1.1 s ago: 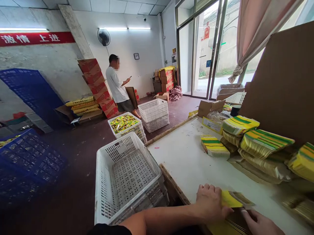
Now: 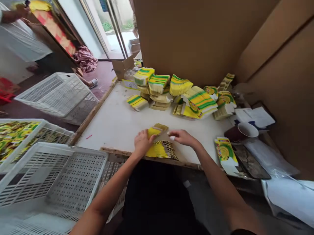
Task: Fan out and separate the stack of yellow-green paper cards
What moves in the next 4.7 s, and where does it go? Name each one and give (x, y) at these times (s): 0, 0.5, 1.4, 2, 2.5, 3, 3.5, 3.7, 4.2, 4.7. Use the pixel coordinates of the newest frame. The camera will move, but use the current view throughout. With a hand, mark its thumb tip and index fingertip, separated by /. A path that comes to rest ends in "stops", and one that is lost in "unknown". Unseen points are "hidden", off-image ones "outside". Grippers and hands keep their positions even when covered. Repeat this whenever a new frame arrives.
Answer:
right hand: (170, 138)/(166, 137) (172, 133)/(166, 134) (170, 131)/(163, 133) (168, 129)/(164, 132) (169, 131)/(163, 133) (166, 131)/(162, 133) (161, 131)/(160, 136) (160, 132)/(159, 135) (170, 136)/(167, 138) (172, 140)/(168, 141)

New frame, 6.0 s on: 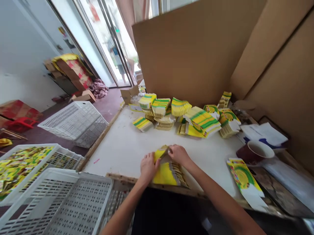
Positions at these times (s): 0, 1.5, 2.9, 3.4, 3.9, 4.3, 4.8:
right hand: (170, 151)/(168, 151) (171, 152)/(167, 152) (176, 150)/(170, 152) (171, 150)/(169, 151) (164, 152)/(161, 154) (172, 150)/(167, 151) (176, 154)/(170, 151)

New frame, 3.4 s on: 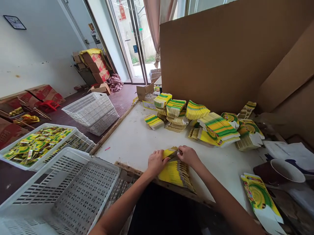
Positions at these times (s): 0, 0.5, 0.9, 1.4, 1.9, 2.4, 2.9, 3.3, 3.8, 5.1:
right hand: (180, 153)/(178, 153) (173, 154)/(169, 155) (182, 153)/(176, 153) (186, 158)/(179, 154) (184, 153)/(178, 154) (177, 151)/(176, 150) (179, 150)/(177, 148) (179, 151)/(174, 150) (169, 154)/(167, 155) (185, 157)/(178, 148)

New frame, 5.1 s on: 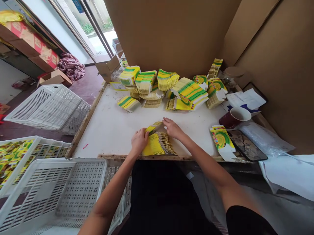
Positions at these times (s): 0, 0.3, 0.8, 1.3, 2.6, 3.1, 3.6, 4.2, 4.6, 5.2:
right hand: (166, 128)/(159, 122) (166, 130)/(159, 122) (167, 128)/(159, 120) (165, 126)/(159, 127) (160, 125)/(155, 126) (165, 134)/(159, 136) (164, 125)/(156, 124) (158, 125)/(157, 123) stops

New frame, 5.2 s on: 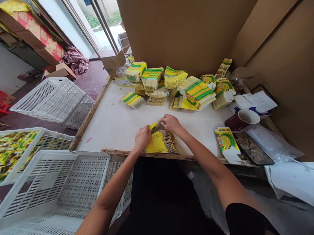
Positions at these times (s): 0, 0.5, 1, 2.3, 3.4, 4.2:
right hand: (163, 123)/(160, 123) (165, 123)/(160, 123) (166, 123)/(161, 123) (157, 125)/(156, 127) (168, 124)/(163, 124) (159, 121)/(159, 120)

